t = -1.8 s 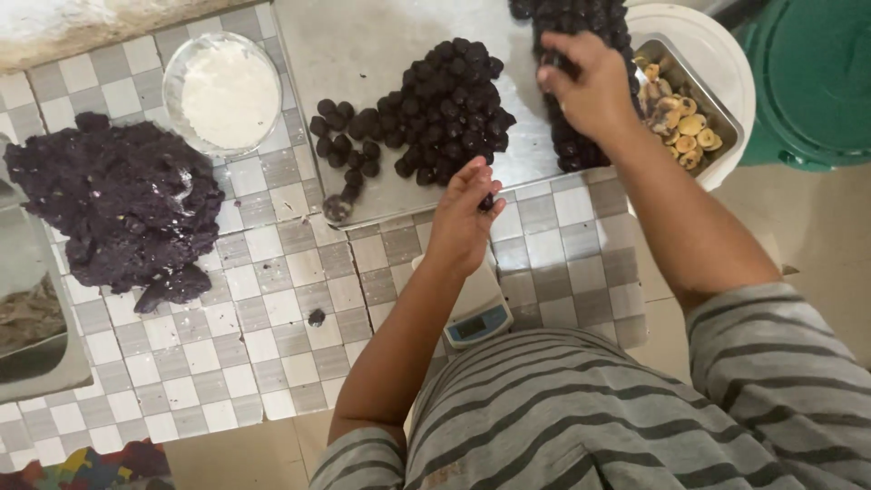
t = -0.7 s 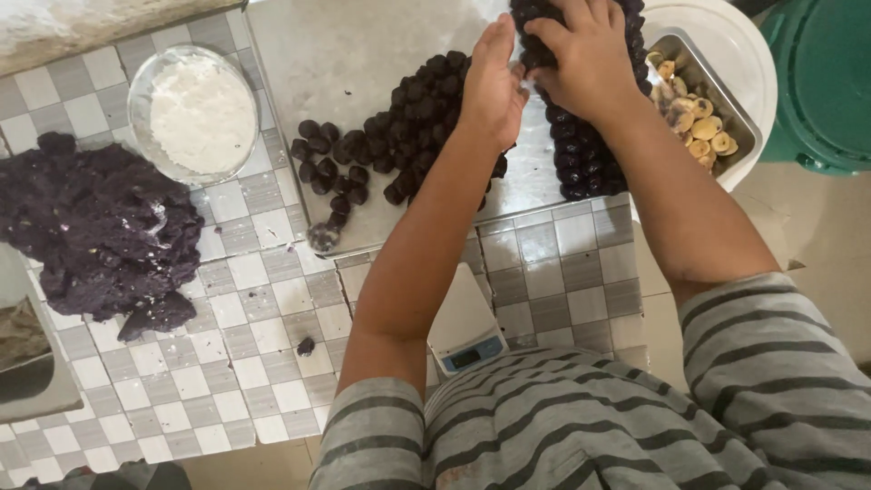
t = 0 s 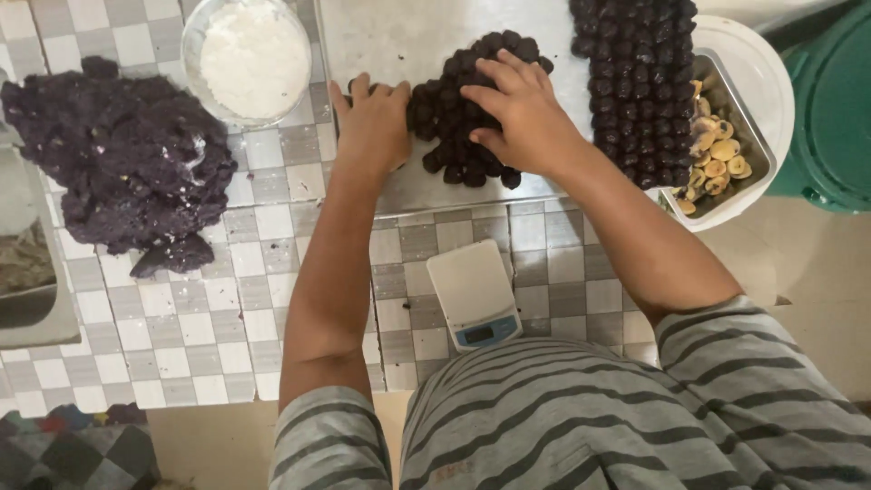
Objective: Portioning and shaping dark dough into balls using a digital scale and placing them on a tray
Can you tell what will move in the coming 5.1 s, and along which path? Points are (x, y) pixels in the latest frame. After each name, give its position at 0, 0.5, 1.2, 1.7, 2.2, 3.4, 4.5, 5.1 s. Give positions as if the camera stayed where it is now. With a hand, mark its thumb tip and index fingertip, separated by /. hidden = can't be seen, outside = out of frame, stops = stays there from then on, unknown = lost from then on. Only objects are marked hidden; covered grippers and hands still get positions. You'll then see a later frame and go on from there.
dark purple dough ball: hidden hidden (351, 162) (474, 221) (520, 205) hidden hidden hidden
dark purple dough ball: hidden (509, 156) (437, 162) (559, 150) (585, 47) hidden hidden hidden
left hand: (398, 130)/(407, 89) (420, 136)/(413, 118) (373, 179)/(351, 149) (494, 218)/(484, 184) (517, 193)/(517, 178) (584, 127)/(569, 103) (437, 183)/(446, 141) (451, 193)/(446, 157)
right hand: (479, 136)/(466, 89) (487, 167)/(483, 124) (431, 176)/(420, 137) (549, 170)/(551, 133) (598, 59)/(596, 36) (604, 94)/(592, 65) (526, 120)/(521, 82) (520, 130)/(527, 101)

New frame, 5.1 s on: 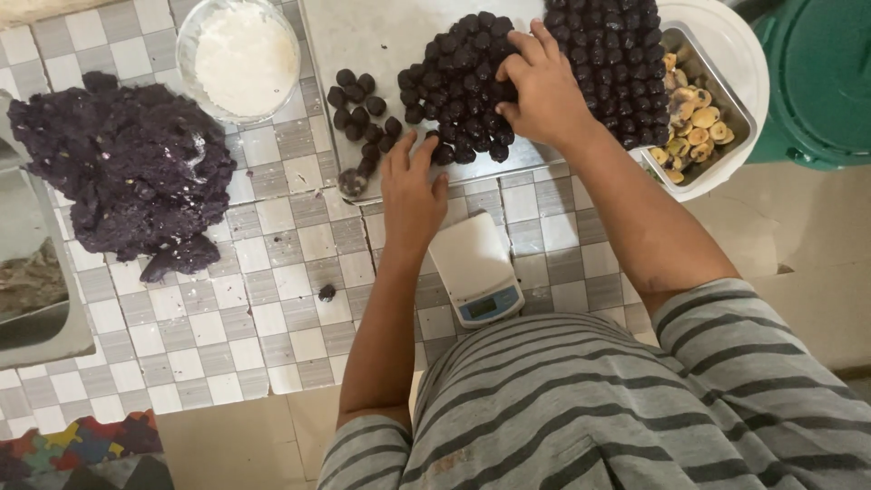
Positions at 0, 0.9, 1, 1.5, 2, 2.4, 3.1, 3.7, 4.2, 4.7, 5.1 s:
dark purple dough ball: hidden hidden hidden (423, 248) (421, 176) stops
dark purple dough ball: hidden hidden hidden hidden (516, 95) (539, 86) hidden hidden hidden hidden hidden
left hand: (442, 174)/(434, 140) (497, 190)/(573, 147) (468, 196)/(540, 134) (401, 252)/(419, 228) (287, 57)/(228, 12) (286, 40)/(228, 6) (411, 167)/(414, 141) (372, 196)/(418, 150) (443, 152)/(499, 116) (481, 149)/(543, 121) (405, 172)/(439, 120)
right hand: (502, 110)/(505, 81) (490, 327)/(473, 263) (500, 312)/(496, 255) (519, 67)/(533, 38) (510, 96)/(512, 83) (540, 84)/(545, 71) (445, 146)/(438, 113) (483, 74)/(513, 62) (444, 176)/(438, 148) (497, 273)/(460, 217) (565, 97)/(558, 81)

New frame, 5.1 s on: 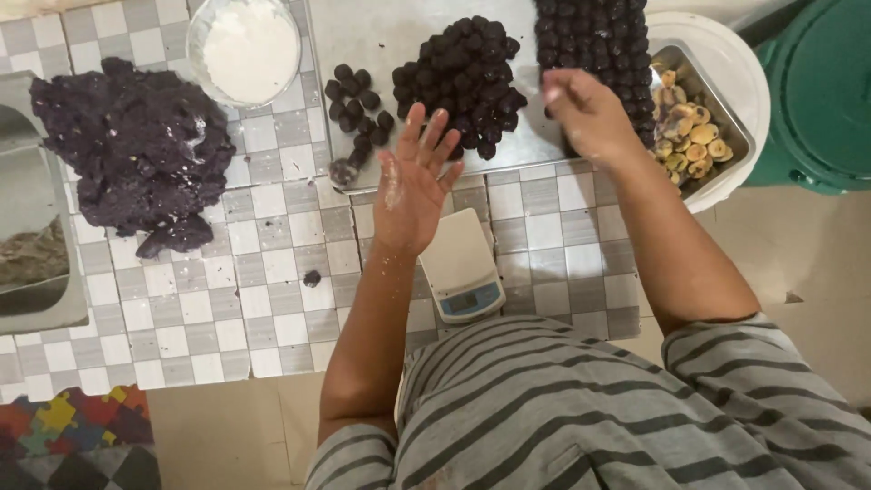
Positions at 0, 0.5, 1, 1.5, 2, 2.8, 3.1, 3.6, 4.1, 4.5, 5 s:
dark purple dough ball: hidden hidden hidden hidden hidden (482, 156) (502, 156) (473, 170) (481, 184) (487, 194) hidden
dark purple dough ball: hidden hidden hidden hidden hidden (494, 151) (519, 150) (513, 145) (485, 165) (464, 179) (464, 179)
left hand: (383, 153)/(421, 109) (422, 161)/(435, 129) (401, 143)/(438, 118) (429, 154)/(494, 117) (461, 140)/(466, 119) (436, 168)/(441, 152) (430, 172)/(437, 156) (470, 179)/(467, 160) (438, 183)/(499, 151) (479, 179)/(496, 161) (527, 95)/(531, 103)
right hand: (546, 95)/(541, 80) (511, 122)/(505, 109) (472, 169)/(461, 140) (442, 241)/(441, 177) unknown

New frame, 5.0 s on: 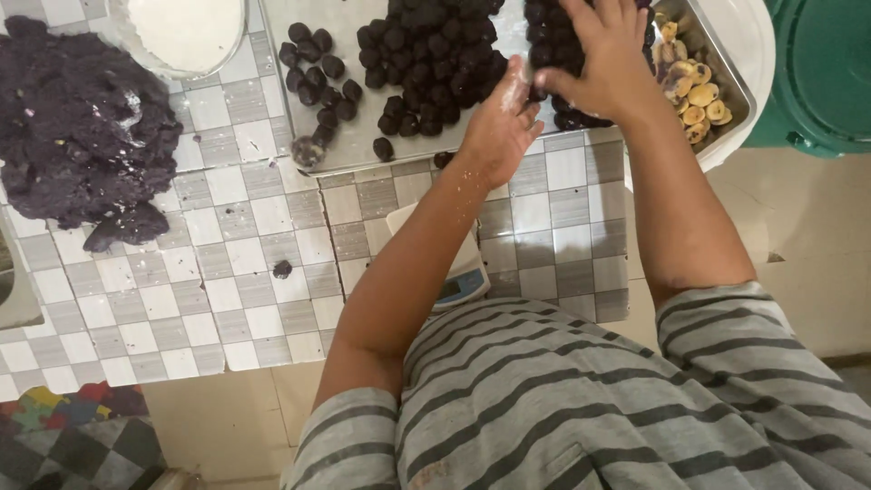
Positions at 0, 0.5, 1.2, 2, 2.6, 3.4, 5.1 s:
left hand: (512, 65)/(518, 70) (458, 164)/(430, 148) (488, 176)/(524, 158) (508, 110)/(518, 99) (399, 121)/(390, 97) (402, 129)/(389, 97) (434, 190)/(457, 102)
right hand: (536, 81)/outside (531, 97)/(557, 14) (495, 236)/(520, 135) (549, 94)/(587, 25) (499, 45)/(511, 3) (449, 167)/(444, 122) (565, 85)/(509, 68)

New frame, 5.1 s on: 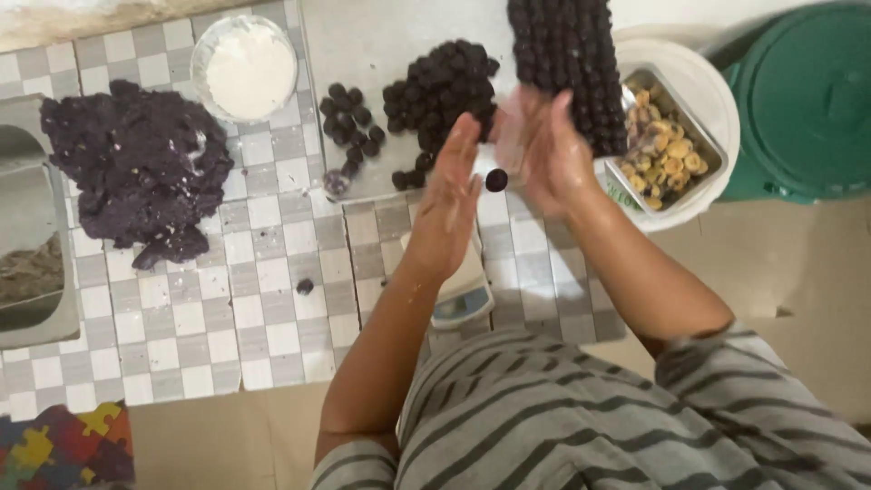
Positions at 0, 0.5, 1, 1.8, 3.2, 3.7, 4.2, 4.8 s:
dark purple dough ball: (497, 180) outside hidden hidden hidden hidden hidden hidden
dark purple dough ball: hidden hidden hidden hidden hidden outside (465, 2) outside
left hand: (452, 175)/(469, 120) (415, 74)/(406, 50) (482, 56)/(479, 50) (456, 40)/(459, 47) outside outside outside outside
right hand: (552, 109)/(509, 102) outside (516, 6)/outside (494, 63)/(475, 55) (438, 16)/outside (464, 16)/outside outside (475, 17)/outside

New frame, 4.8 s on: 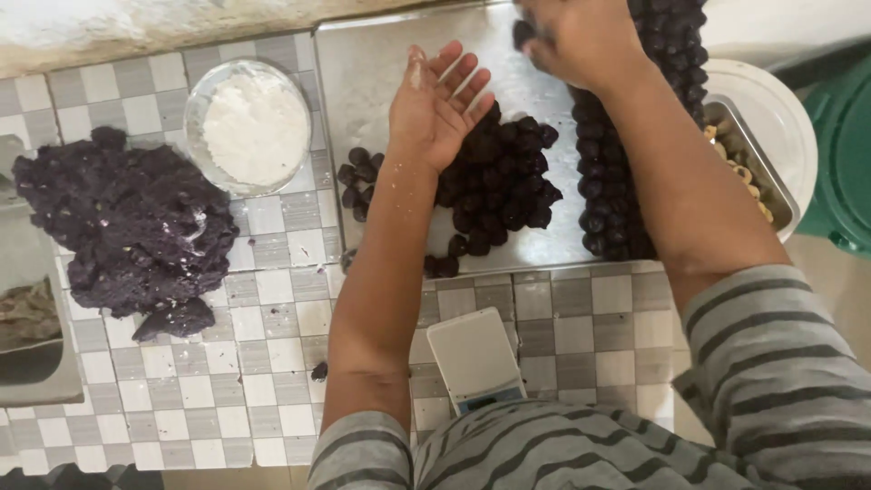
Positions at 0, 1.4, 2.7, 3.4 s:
dark purple dough ball: hidden hidden (485, 150) (490, 70)
left hand: (412, 51)/(460, 50) (519, 40)/(518, 5) (457, 131)/(491, 118) (432, 79)/(436, 45)
right hand: (529, 59)/(524, 3) (555, 133)/(502, 109) unknown

